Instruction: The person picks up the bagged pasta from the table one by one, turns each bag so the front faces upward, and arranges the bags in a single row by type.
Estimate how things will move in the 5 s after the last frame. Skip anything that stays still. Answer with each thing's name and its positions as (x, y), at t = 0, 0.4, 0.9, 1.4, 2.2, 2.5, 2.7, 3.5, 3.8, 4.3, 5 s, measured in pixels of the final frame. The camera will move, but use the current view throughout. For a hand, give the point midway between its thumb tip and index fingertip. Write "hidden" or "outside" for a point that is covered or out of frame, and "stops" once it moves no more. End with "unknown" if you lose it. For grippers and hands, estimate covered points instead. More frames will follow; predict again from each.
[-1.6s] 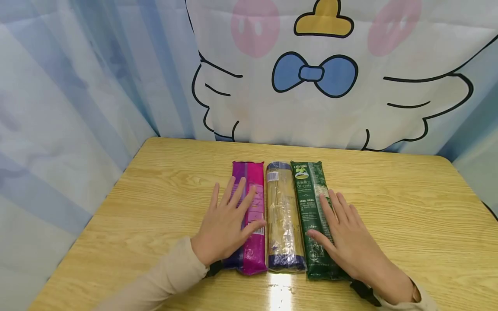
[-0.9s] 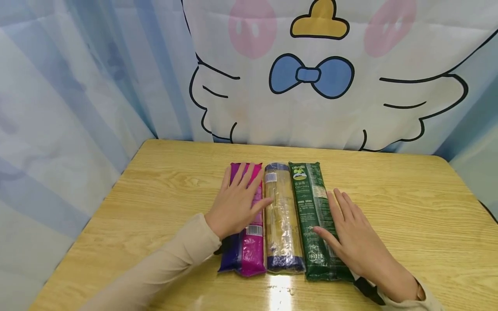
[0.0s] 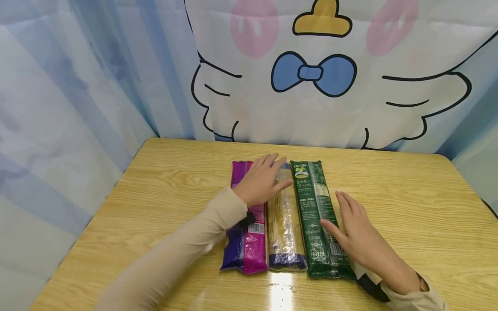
green Olivoila spaghetti bag: (317, 214) (317, 214) (317, 214) (317, 214) (317, 214) (317, 214) (319, 216) (319, 215) (320, 215) (321, 214) (328, 211)
left hand: (291, 169) (301, 166) (308, 163) (312, 159) (315, 166) (315, 166) (316, 166) (315, 166) (316, 166) (317, 165) (322, 160)
right hand: (328, 204) (329, 204) (329, 203) (330, 206) (330, 209) (329, 211) (329, 215) (330, 216) (331, 215) (330, 212) (335, 206)

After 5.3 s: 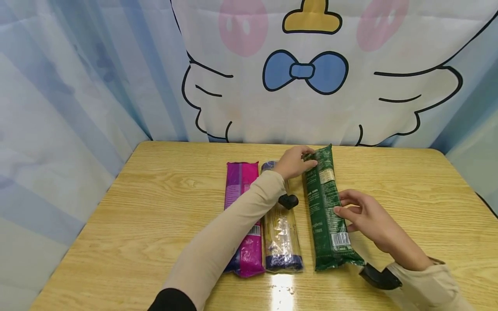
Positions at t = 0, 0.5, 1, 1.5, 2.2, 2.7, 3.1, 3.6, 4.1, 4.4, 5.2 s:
green Olivoila spaghetti bag: (326, 206) (327, 204) (329, 203) (330, 202) (327, 201) (329, 198) (329, 198) (331, 197) (335, 195) (336, 192) (337, 190)
left hand: (317, 157) (319, 159) (323, 165) (323, 162) (322, 162) (321, 159) (322, 160) (323, 161) (325, 161) (325, 161) (332, 165)
right hand: (333, 201) (333, 197) (333, 199) (332, 202) (334, 195) (339, 190) (339, 191) (338, 191) (340, 191) (341, 189) (344, 187)

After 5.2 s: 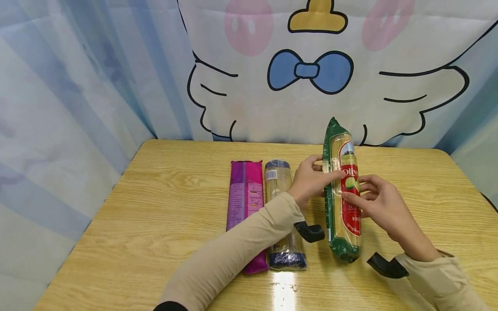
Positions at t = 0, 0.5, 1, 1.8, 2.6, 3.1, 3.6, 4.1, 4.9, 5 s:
right hand: (348, 186) (346, 188) (344, 189) (350, 184) (352, 186) (353, 185) (352, 185) (356, 187) stops

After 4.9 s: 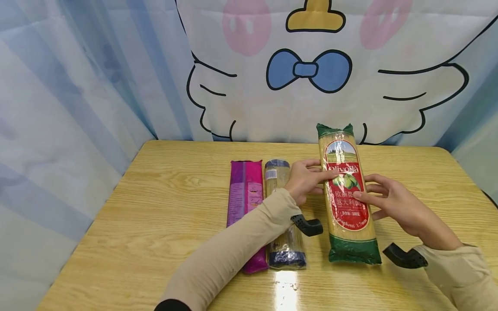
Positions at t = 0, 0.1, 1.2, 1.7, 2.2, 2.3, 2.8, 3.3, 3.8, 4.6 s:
green Olivoila spaghetti bag: (345, 191) (346, 191) (355, 193) (357, 194) (358, 198) (358, 198) stops
left hand: (332, 166) (333, 166) (340, 171) (341, 173) (342, 177) (342, 177) (344, 181) (344, 180) (340, 175) (321, 163)
right hand: (357, 184) (357, 184) (365, 187) (366, 188) (367, 191) (367, 191) (368, 193) (367, 194) (372, 190) (364, 182)

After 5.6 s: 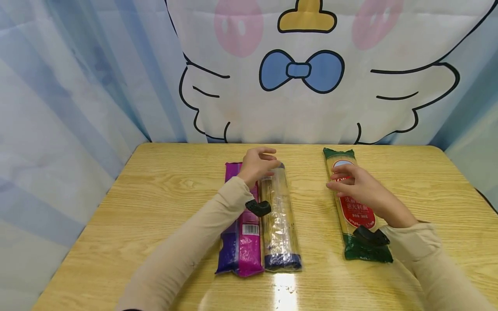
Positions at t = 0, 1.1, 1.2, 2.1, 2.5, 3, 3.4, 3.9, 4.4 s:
clear spaghetti bag with blue ends: (279, 214) (279, 214) (279, 214) (279, 214) (279, 215) (280, 215) (282, 214) (286, 210) (289, 208)
left hand: (280, 157) (265, 163) (266, 164) (268, 171) (268, 172) (269, 171) (272, 169) (276, 165) (283, 162)
right hand: (329, 176) (306, 183) (304, 185) (286, 196) (286, 196) (286, 195) (287, 193) (290, 188) (289, 185)

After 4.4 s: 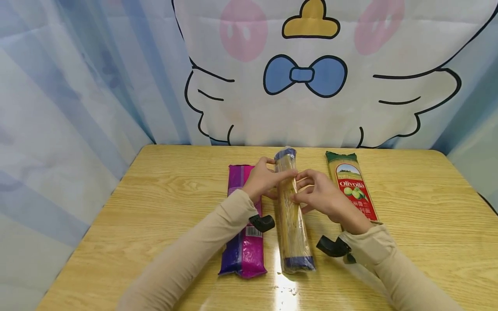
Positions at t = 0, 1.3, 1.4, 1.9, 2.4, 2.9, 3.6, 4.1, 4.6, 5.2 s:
clear spaghetti bag with blue ends: (292, 210) (292, 208) (291, 207) (293, 202) (295, 199) (296, 200) (298, 195) stops
right hand: (292, 187) (301, 183) (302, 182) (302, 183) (299, 188) (298, 189) (303, 185) (299, 186) (301, 187) (306, 186)

